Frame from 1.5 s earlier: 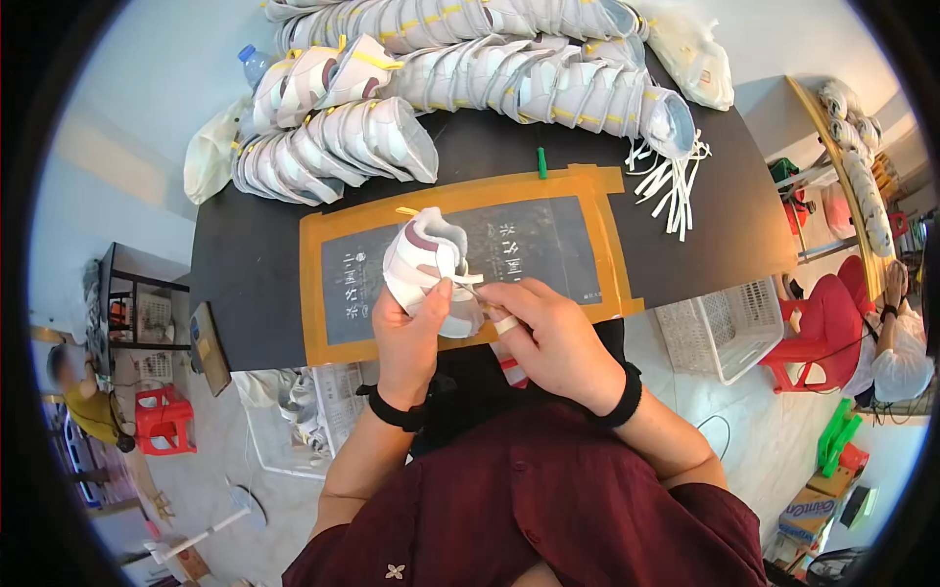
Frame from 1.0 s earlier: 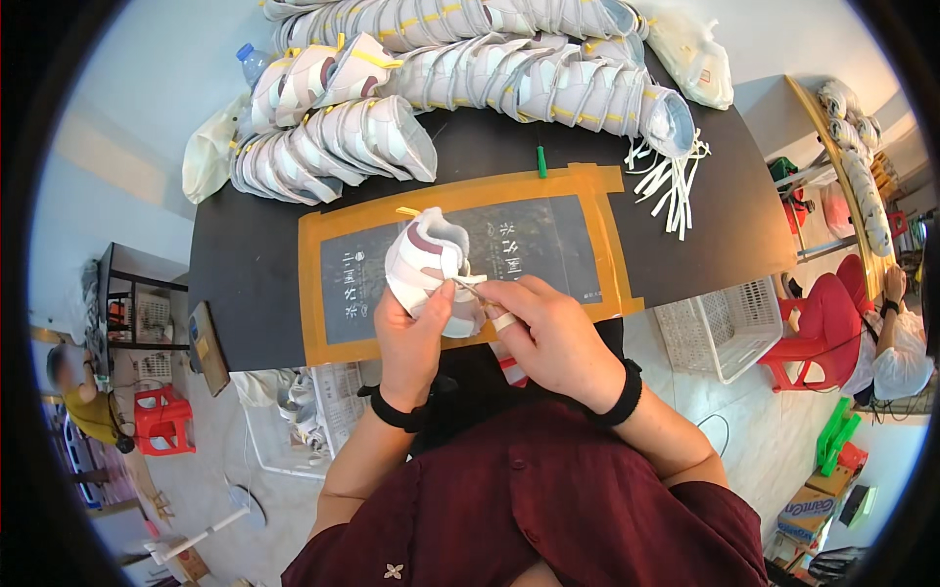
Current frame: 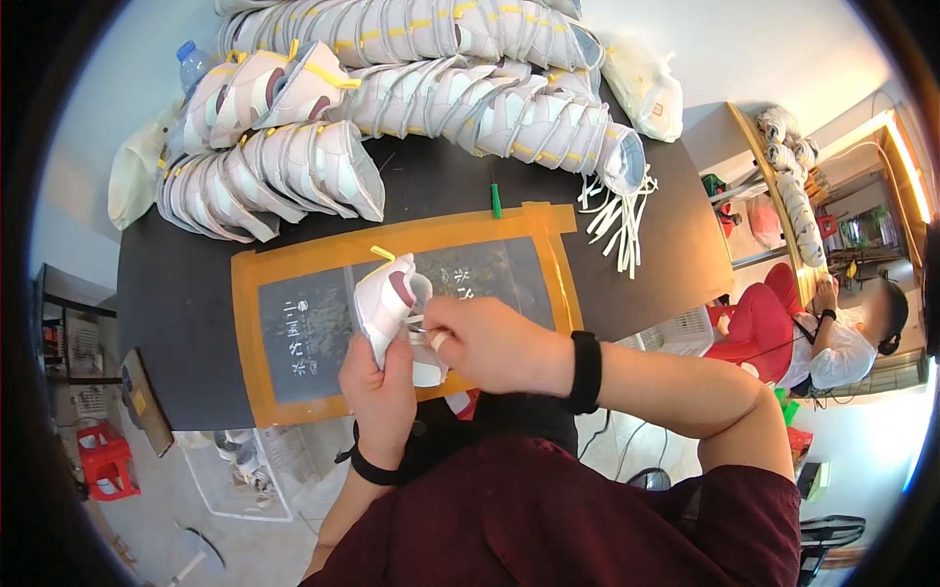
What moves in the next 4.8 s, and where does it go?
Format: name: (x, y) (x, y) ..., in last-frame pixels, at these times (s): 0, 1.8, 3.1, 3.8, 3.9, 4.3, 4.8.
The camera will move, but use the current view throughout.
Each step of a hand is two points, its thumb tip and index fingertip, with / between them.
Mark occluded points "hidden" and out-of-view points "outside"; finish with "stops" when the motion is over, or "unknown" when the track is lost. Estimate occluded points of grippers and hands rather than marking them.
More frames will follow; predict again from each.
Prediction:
white and mauve sneaker upper: (394, 311) (426, 387) (427, 315) (440, 308) (439, 306) (452, 305) (439, 291)
lacing awl with orange and blue handle: (423, 332) (462, 333) (534, 340) (457, 337) (456, 337) (464, 340) (488, 296)
left hand: (399, 335)/(395, 316) (423, 388)/(413, 331) (443, 376)/(466, 345) (429, 281)/(437, 269) (431, 275)/(433, 265) (432, 332)/(447, 309) (466, 360)/(475, 329)
right hand: (438, 352)/(437, 334) (459, 353)/(458, 334) (510, 350)/(506, 333) (464, 349)/(455, 325) (461, 349)/(454, 322) (469, 352)/(463, 321) (497, 324)/(493, 292)

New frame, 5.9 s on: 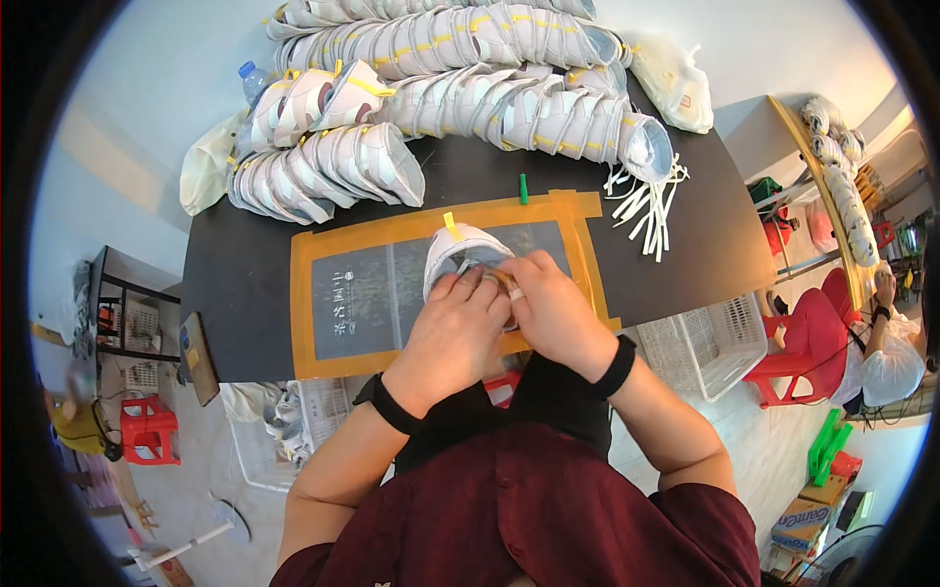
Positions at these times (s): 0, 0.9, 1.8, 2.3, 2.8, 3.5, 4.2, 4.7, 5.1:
white and mauve sneaker upper: (464, 261) (464, 261) (474, 300) (466, 297) (467, 301) (466, 289) (461, 291) stops
lacing awl with orange and blue handle: (504, 277) (504, 268) (475, 330) (477, 327) (478, 328) (475, 319) (469, 308) hidden hidden
left hand: (497, 329)/(501, 302) (499, 337)/(504, 303) (475, 290)/(486, 275) (466, 283)/(472, 272) (465, 284)/(466, 273) (469, 264)/(469, 255) (472, 259)/(467, 254) (466, 256)/(474, 247) (474, 260)/(471, 248)
right hand: (516, 292)/(507, 265) (512, 277)/(510, 268) (484, 342)/(487, 327) (478, 339)/(482, 322) (478, 338)/(492, 325) (471, 339)/(487, 302) (463, 339)/(483, 280) stops

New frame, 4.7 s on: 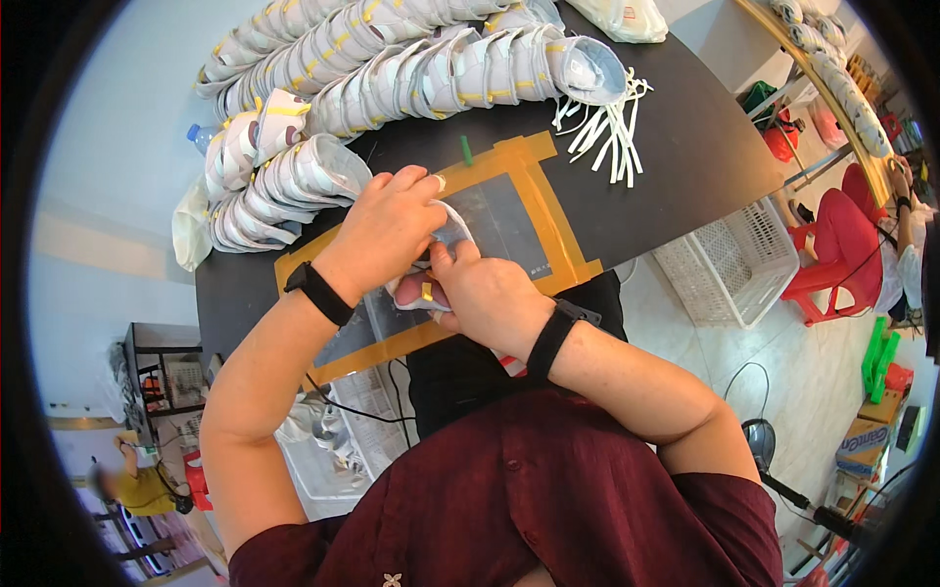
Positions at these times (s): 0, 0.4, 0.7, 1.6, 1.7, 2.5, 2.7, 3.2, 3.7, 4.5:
white and mauve sneaker upper: (426, 267) (426, 265) (425, 262) (419, 261) (418, 261) (413, 261) (410, 258) (414, 257) (435, 257) (454, 237)
lacing awl with orange and blue handle: hidden hidden hidden hidden hidden hidden hidden hidden (470, 302) (449, 295)
left hand: (424, 235)/(428, 224) (434, 237)/(429, 225) (446, 236)/(426, 219) (430, 232)/(422, 224) (430, 230)/(423, 224) (423, 222)/(415, 217) (417, 228)/(404, 224) (422, 228)/(415, 223) (394, 249)/(404, 233) (432, 247)/(417, 238)
right hand: (447, 311)/(449, 261) (445, 316)/(447, 255) (443, 310)/(448, 268) (435, 305)/(440, 257) (434, 304)/(439, 255) (433, 301)/(439, 251) (434, 302)/(439, 252) (437, 307)/(445, 256) (484, 316)/(484, 283) (474, 297)/(455, 287)

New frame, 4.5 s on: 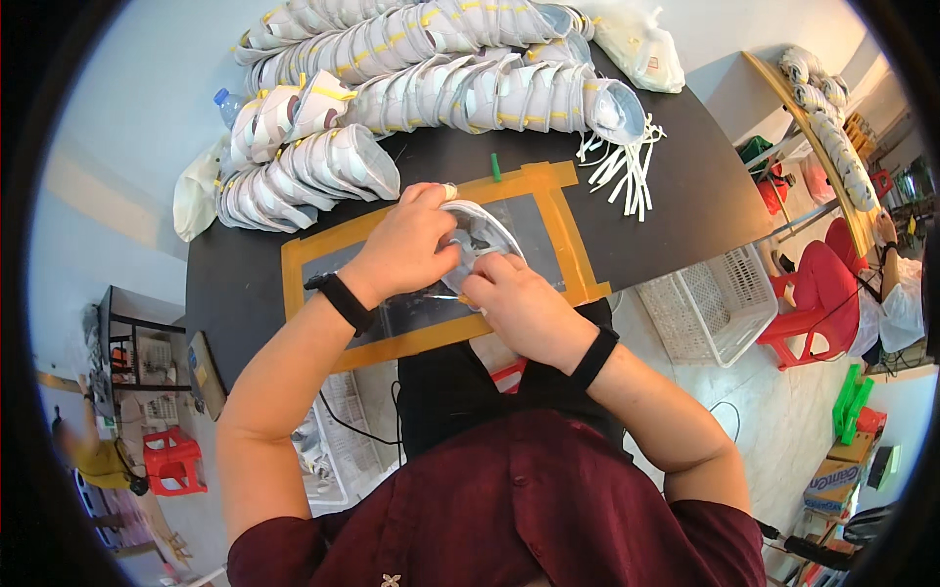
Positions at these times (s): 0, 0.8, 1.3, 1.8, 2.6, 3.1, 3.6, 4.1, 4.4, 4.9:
white and mauve sneaker upper: (476, 247) (480, 249) (474, 244) (476, 240) (484, 239) (484, 238) (480, 234) (477, 233) (475, 233) (480, 226)
lacing awl with orange and blue handle: (464, 301) (455, 304) (462, 296) (461, 290) (458, 288) (453, 287) (450, 286) (452, 284) (452, 283) (458, 277)
left hand: (451, 253)/(438, 242) (452, 258)/(452, 252) (447, 250)/(451, 240) (448, 246)/(454, 235) (446, 246)/(446, 234) (448, 240)/(450, 229) (448, 231)/(453, 222) stops
right hand: (488, 306)/(472, 294) (477, 307)/(470, 292) (481, 305)/(468, 281) (478, 294)/(471, 254) (474, 290)/(476, 264) (468, 298)/(470, 269) (465, 294)/(469, 267) (465, 293)/(465, 249) (466, 290)/(466, 253) (466, 284)/(471, 250)

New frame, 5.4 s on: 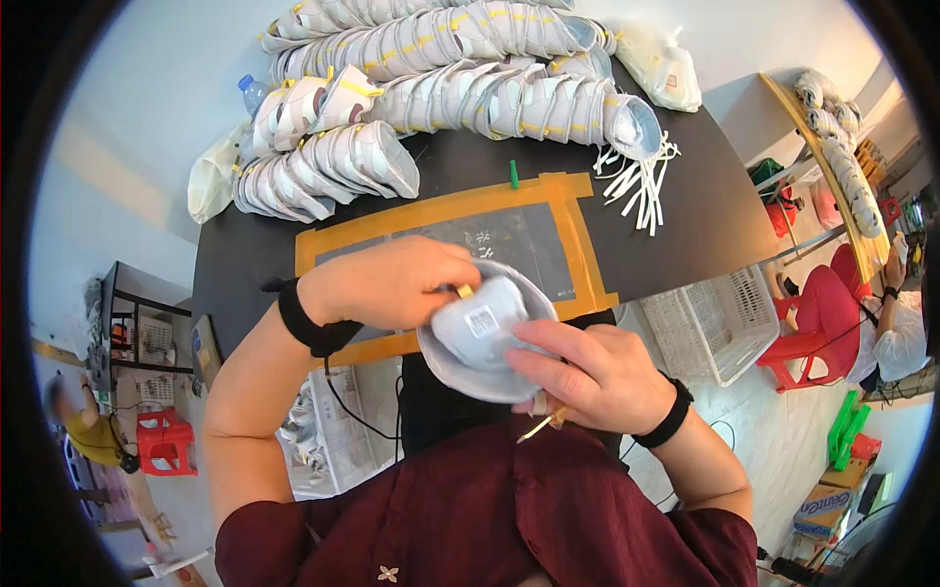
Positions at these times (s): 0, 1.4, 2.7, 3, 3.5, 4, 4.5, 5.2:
white and mauve sneaker upper: (485, 332) (484, 363) hidden hidden hidden hidden hidden hidden
lacing awl with orange and blue handle: (555, 420) (521, 349) (538, 272) (536, 274) (503, 246) hidden hidden (485, 219)
cream tote bag with brown handles: (213, 179) (213, 179) (213, 179) (217, 161) (227, 179) (208, 202) (209, 227) (244, 274)
left hand: (454, 303)/(464, 294) (473, 409)/(466, 354) (278, 306)/(274, 278) (208, 179)/(211, 174) (237, 169)/(231, 162) (171, 205)/(170, 199) (165, 255)/(165, 243) (186, 257)/(193, 222)
right hand: (534, 397)/(523, 357) (509, 370)/(479, 367) (537, 281)/(535, 262) (538, 284)/(532, 265) (515, 248)/(499, 228) (478, 228)/(446, 199) (269, 225)/(232, 188) (336, 297)/(327, 288)

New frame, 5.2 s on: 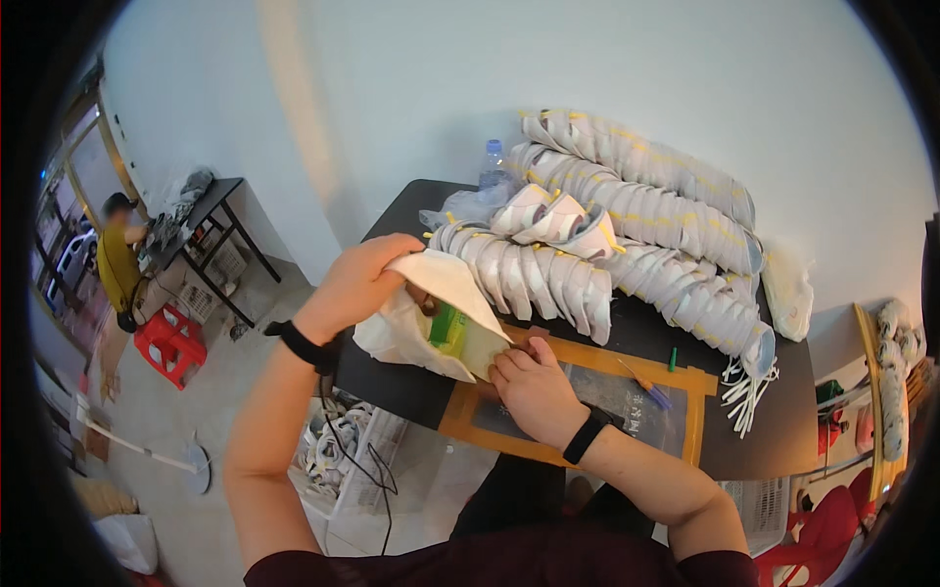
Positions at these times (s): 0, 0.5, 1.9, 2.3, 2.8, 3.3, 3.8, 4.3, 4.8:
cream tote bag with brown handles: (429, 317) (427, 321) (430, 336) (431, 339) (409, 311) (419, 324) (430, 334) (402, 318) (374, 246)
white tissue: hidden hidden hidden hidden hidden (454, 344) (488, 344) (442, 366) (476, 357)
left hand: (395, 269)/(417, 244) (389, 268)/(411, 260) (381, 287)/(410, 264) (400, 298)/(432, 277) (363, 255)/(385, 239) (367, 264)/(390, 247) (389, 298)/(409, 286) (362, 239)/(371, 236) (353, 165)/(363, 158)
right hand: (504, 386)/(499, 374) (453, 356)/(442, 332) (436, 396)/(431, 384) (397, 310)/(389, 297) (380, 289)/(363, 282) (475, 352)/(457, 338) (501, 340)/(488, 330) (472, 355)/(454, 353) (505, 370)/(482, 345)

